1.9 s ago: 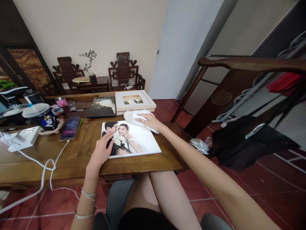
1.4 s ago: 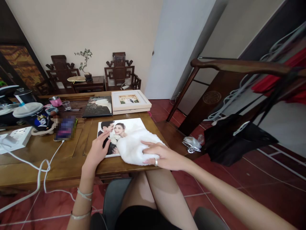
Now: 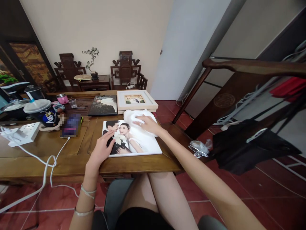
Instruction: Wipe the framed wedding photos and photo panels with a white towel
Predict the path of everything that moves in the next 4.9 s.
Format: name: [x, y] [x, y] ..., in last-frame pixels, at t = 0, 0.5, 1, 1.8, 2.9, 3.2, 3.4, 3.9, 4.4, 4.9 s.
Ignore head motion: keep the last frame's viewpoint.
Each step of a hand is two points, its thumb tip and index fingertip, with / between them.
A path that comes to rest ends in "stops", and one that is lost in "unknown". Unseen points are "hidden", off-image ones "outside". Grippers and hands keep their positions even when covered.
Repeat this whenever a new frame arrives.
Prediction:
white towel: [140, 120] [144, 149] [144, 122] [131, 118] [128, 117] [135, 137] [142, 150] [126, 129] [138, 138] [111, 120]
left hand: [115, 139]/[117, 133] [115, 139]/[117, 133] [115, 138]/[117, 132] [115, 139]/[117, 133] [114, 139]/[117, 133] [115, 139]/[117, 133] [114, 139]/[117, 132] [105, 133]/[108, 124] [116, 138]/[118, 132] [116, 139]/[118, 134]
right hand: [134, 123]/[134, 126] [152, 167]/[155, 171] [139, 128]/[139, 131] [126, 124]/[123, 125] [123, 121]/[121, 122] [136, 150]/[136, 155] [149, 166]/[148, 168] [122, 141]/[117, 141] [142, 149]/[140, 151] [105, 126]/[107, 129]

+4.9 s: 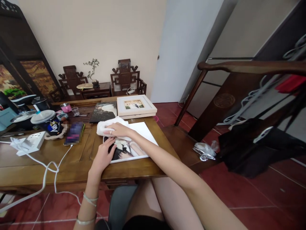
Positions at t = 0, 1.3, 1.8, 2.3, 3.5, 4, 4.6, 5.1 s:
white towel: [111, 127] [144, 124] [146, 157] [140, 124] [143, 136] [134, 128] [138, 157] [134, 126]
right hand: [106, 133]/[108, 136] [139, 124]/[140, 128] [152, 173]/[161, 177] [138, 125]/[140, 129] [140, 147]/[140, 150] [130, 135]/[128, 137] [137, 175]/[140, 178] [128, 133]/[128, 135]

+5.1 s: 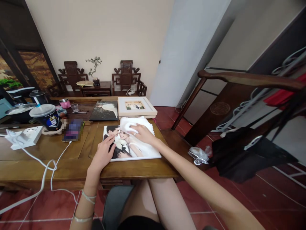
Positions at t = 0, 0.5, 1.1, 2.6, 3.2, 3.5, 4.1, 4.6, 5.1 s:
white towel: [135, 126] [127, 153] [125, 125] [144, 125] [148, 153] [142, 132] [144, 145] [139, 125] [143, 151]
left hand: [116, 143]/[118, 137] [108, 137]/[112, 132] [118, 145]/[117, 139] [117, 145]/[117, 138] stops
right hand: [129, 132]/[128, 134] [125, 174]/[126, 174] [118, 128]/[119, 133] [142, 126]/[142, 130] [152, 170]/[154, 173] [141, 135]/[142, 139] [146, 158]/[149, 163] [133, 127]/[134, 131] [144, 167]/[144, 170]

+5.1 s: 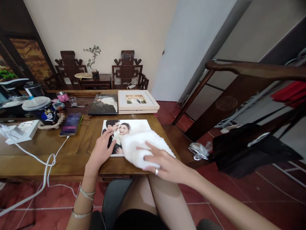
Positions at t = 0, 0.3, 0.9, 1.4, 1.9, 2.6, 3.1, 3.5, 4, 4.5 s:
white towel: [143, 148] [139, 136] [143, 137] [131, 121] [137, 146] [127, 133] [140, 131] [115, 121] [148, 122] [145, 140]
left hand: [115, 140]/[116, 132] [111, 138]/[115, 130] [110, 138]/[115, 130] [109, 139]/[116, 130] [110, 138]/[116, 130] [107, 133]/[110, 125] [114, 137]/[117, 131] stops
right hand: [144, 165]/[145, 167] [140, 148]/[141, 152] [140, 148]/[139, 152] [126, 127]/[126, 131] [134, 159]/[135, 165] [120, 148]/[116, 151] [140, 137]/[145, 144] [109, 121]/[112, 128] [144, 123]/[146, 130] [150, 150]/[154, 156]

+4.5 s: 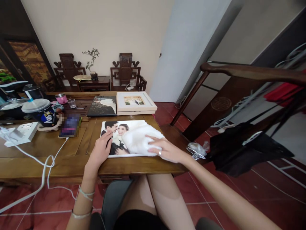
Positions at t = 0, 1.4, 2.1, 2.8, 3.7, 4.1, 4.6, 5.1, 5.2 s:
white towel: [142, 140] [130, 124] [138, 122] [126, 141] [169, 132] [156, 128] [149, 135] stops
left hand: [112, 139]/[115, 134] [111, 139]/[115, 134] [108, 135]/[110, 127] [54, 139]/[80, 122] [104, 137]/[107, 134] [107, 137]/[109, 136] [112, 141]/[106, 136] [108, 141]/[105, 136] [109, 141]/[108, 135]
right hand: [147, 150]/[152, 156] [123, 133]/[124, 138] [129, 125]/[129, 130] [125, 157]/[117, 157] [168, 126]/[174, 122] [164, 143]/[160, 141] [157, 150]/[145, 148] [155, 152]/[141, 148] [155, 152]/[140, 148]

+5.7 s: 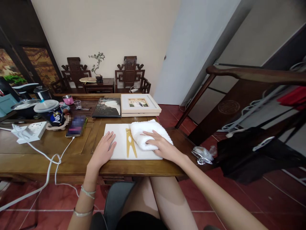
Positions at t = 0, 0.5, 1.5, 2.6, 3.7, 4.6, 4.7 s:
white towel: [149, 134] [148, 131] [153, 147] [151, 132] [152, 142] [146, 125] [147, 132]
right hand: [159, 149]/[144, 147] [156, 146]/[142, 143] [167, 163]/[148, 161] [156, 144]/[147, 143] [159, 155]/[151, 160] [149, 137]/[139, 134] [151, 145]/[141, 142]

